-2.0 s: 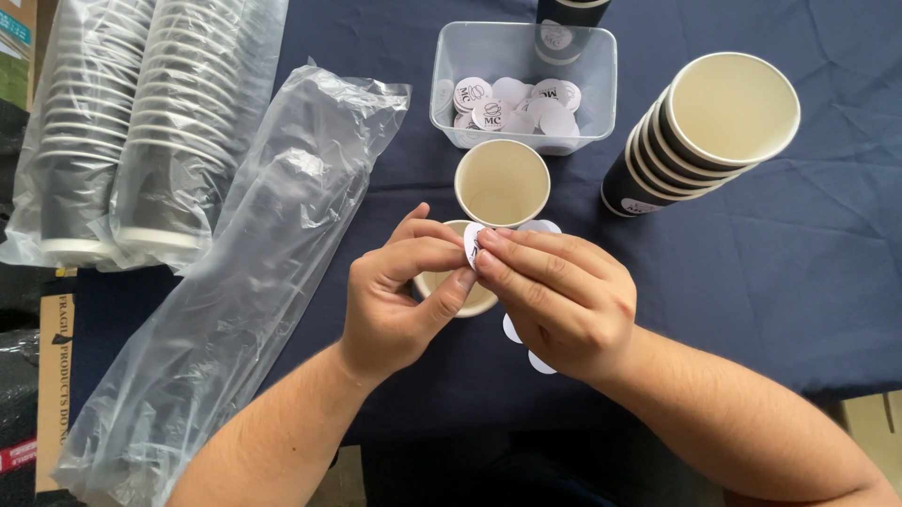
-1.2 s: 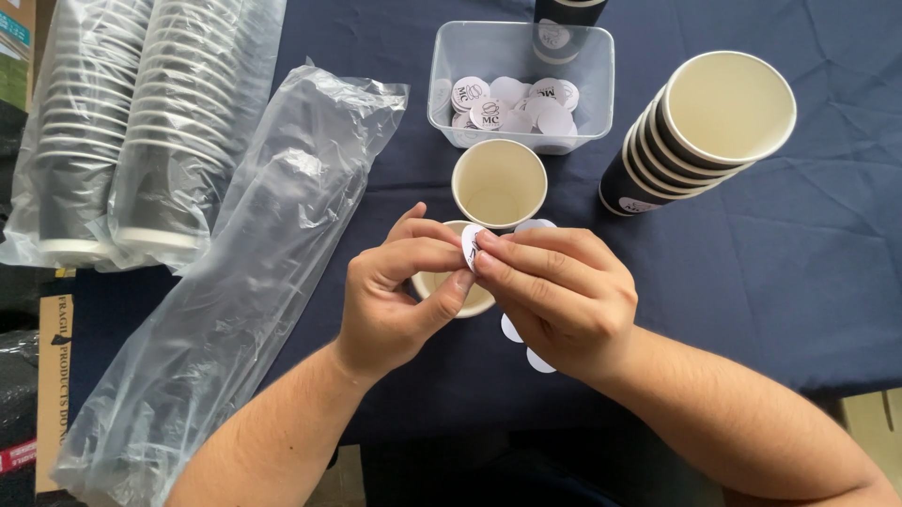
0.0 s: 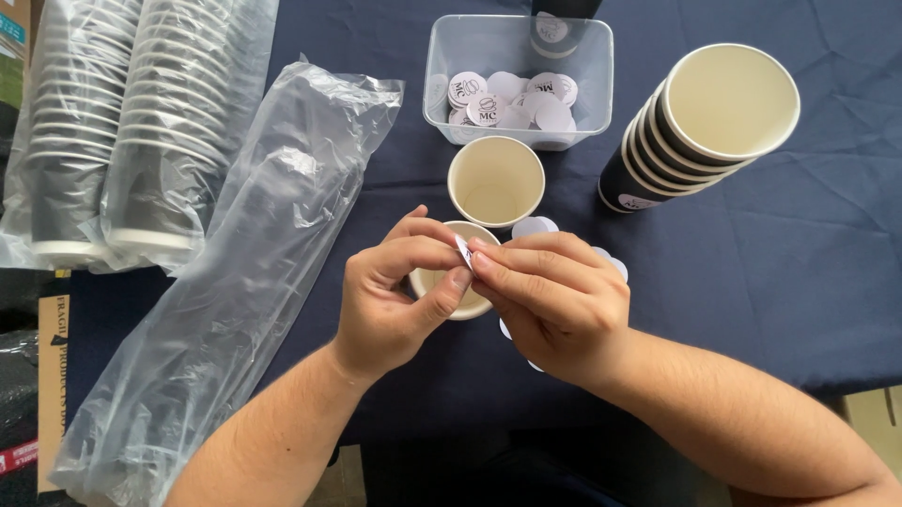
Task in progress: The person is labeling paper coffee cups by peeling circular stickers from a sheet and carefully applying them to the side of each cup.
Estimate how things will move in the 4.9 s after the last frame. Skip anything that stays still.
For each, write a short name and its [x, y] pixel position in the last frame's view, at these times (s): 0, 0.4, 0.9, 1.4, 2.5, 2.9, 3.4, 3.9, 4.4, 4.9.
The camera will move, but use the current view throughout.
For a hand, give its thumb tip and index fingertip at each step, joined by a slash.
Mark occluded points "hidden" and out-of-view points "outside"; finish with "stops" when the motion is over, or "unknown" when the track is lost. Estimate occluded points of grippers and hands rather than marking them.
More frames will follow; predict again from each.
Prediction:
round white MC logo sticker: [464, 251] [464, 250] [464, 251] [466, 253] [468, 286] [475, 291] [473, 292] [471, 294] hidden hidden
left hand: [469, 273]/[469, 271] [471, 272]/[470, 270] [473, 272]/[474, 270] [473, 269]/[474, 267] [466, 287]/[466, 289] [459, 297]/[469, 294] [461, 296]/[467, 298] [456, 305]/[470, 301] [456, 305]/[469, 308] [444, 320]/[469, 315]
right hand: [481, 274]/[468, 263] [482, 273]/[469, 260] [481, 274]/[468, 261] [479, 272]/[469, 258] [496, 308]/[481, 283] [498, 314]/[486, 288] [494, 315]/[485, 290] [490, 315]/[481, 291] [488, 316]/[480, 292] [490, 323]/[480, 295]

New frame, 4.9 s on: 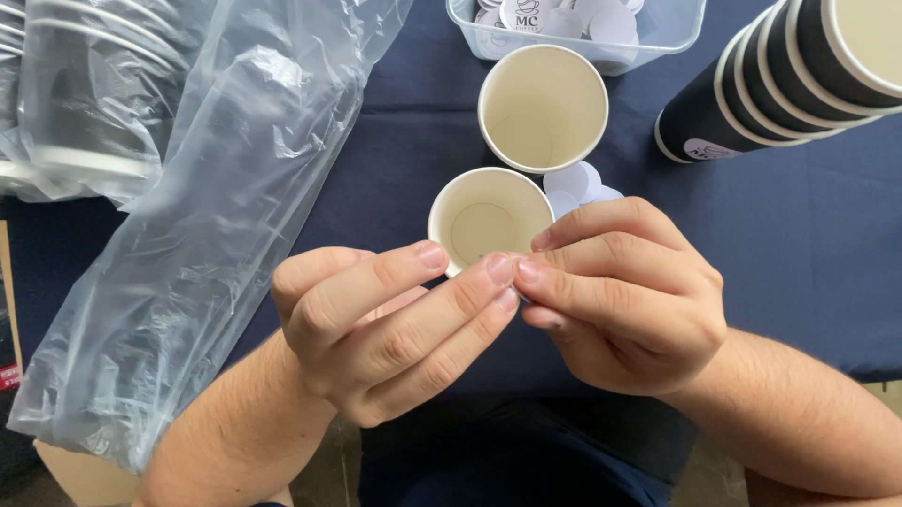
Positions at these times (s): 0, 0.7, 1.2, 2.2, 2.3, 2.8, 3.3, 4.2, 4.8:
round white MC logo sticker: hidden hidden hidden hidden hidden [518, 263] [561, 248] [551, 255] [546, 266]
left hand: [476, 309]/[508, 299] [481, 312]/[507, 302] [482, 307]/[512, 296] [489, 307]/[512, 296] [492, 304]/[512, 293] [488, 284]/[495, 288] [529, 288]/[523, 264] [524, 290]/[522, 283] [513, 283]/[506, 280]
right hand: [532, 308]/[521, 270] [533, 311]/[522, 273] [535, 313]/[524, 275] [533, 307]/[522, 271] [532, 303]/[523, 269] [542, 292]/[532, 247] [564, 254]/[545, 184] [549, 261]/[541, 194] [531, 280]/[540, 227]

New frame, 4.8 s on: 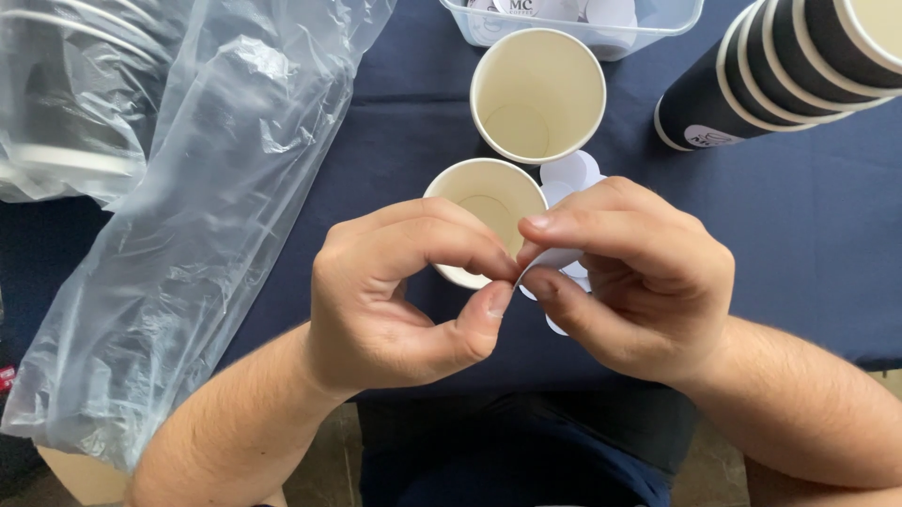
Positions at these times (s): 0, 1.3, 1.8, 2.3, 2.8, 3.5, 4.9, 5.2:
black paper cup: [485, 213] [485, 213] [485, 213] [485, 213] [485, 213] [485, 213] [511, 253] [532, 299]
round white MC logo sticker: [544, 262] [538, 267] [538, 269] [532, 269] [500, 261] [514, 289] [594, 267] [681, 240]
round white sticker backing: hidden hidden hidden hidden [515, 287] [636, 211] hidden hidden
left hand: [510, 280]/[503, 277] [510, 287]/[505, 278] [506, 287]/[502, 286] [505, 294]/[494, 293] [503, 292]/[490, 293] [470, 281]/[464, 282] [489, 303]/[503, 194] [504, 338]/[526, 222]
right hand: [529, 276]/[538, 221] [529, 282]/[536, 233] [531, 283]/[530, 232] [527, 294]/[534, 207] [523, 308]/[521, 274] [666, 198]/[648, 178] [626, 259]/[601, 238] [741, 227]/[732, 196]

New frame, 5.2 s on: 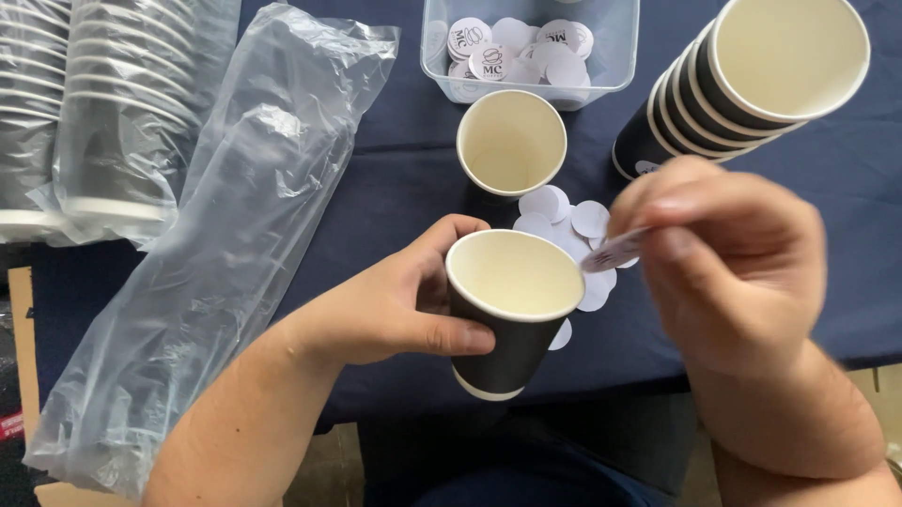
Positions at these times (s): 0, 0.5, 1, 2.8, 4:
black paper cup: [509, 310] [485, 279] [487, 285] [862, 15] [831, 30]
black paper cup: [510, 151] [510, 151] [510, 151] [510, 151] [485, 189]
round white MC logo sticker: [613, 252] [508, 324] [507, 318] [737, 78] hidden
left hand: [484, 340]/[503, 247] [468, 305]/[522, 223] [471, 312]/[528, 233] [509, 241]/[442, 132] [500, 241]/[468, 145]
right hand: [655, 240]/[646, 217] [529, 321]/[540, 309] [519, 319]/[532, 302] [766, 84]/outside [509, 49]/[488, 55]

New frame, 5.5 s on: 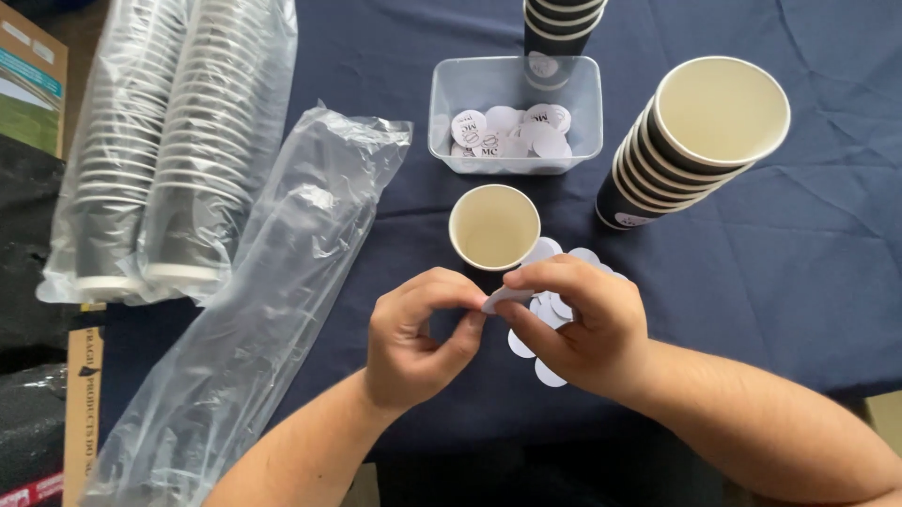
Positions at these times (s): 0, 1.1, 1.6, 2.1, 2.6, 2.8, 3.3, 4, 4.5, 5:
left hand: [478, 309]/[483, 306] [482, 307]/[483, 301] [477, 294]/[479, 290] [478, 297]/[480, 295] [480, 300]/[482, 297] [481, 300]/[483, 297] [468, 299]/[468, 296] [474, 300]/[484, 299] [485, 303]/[495, 302] [494, 305]/[502, 304]
right hand: [505, 306]/[515, 281] [516, 307]/[534, 265] unknown

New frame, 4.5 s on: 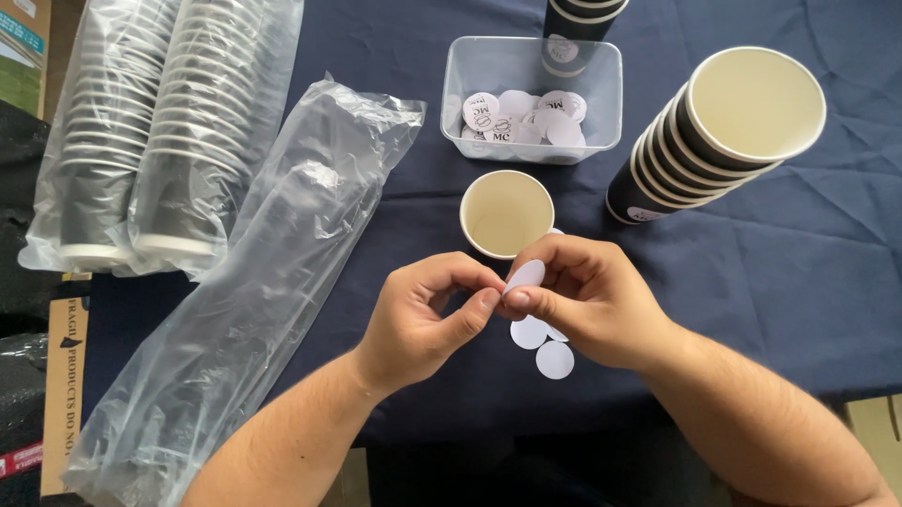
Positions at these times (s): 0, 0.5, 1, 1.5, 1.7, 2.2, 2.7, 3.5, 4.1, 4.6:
round white MC logo sticker: [524, 277] [524, 277] [526, 277] [525, 278] [525, 282] [497, 291] [504, 346] [503, 352] [512, 362] [511, 364]
left hand: [498, 294]/[508, 293] [508, 297]/[515, 295] [508, 297]/[516, 294] [509, 300]/[516, 297] [510, 304]/[515, 301] [487, 284]/[492, 285] [484, 336]/[489, 335] [473, 335]/[490, 340] [476, 356]/[497, 359] [466, 369]/[498, 362]
right hand: [502, 297]/[505, 290] [505, 295]/[507, 289] [502, 294]/[502, 287] [503, 295]/[503, 289] [503, 299]/[503, 292] [505, 297]/[500, 284] [513, 353]/[518, 351] [509, 366]/[516, 358] [511, 378]/[521, 364] [511, 379]/[521, 366]

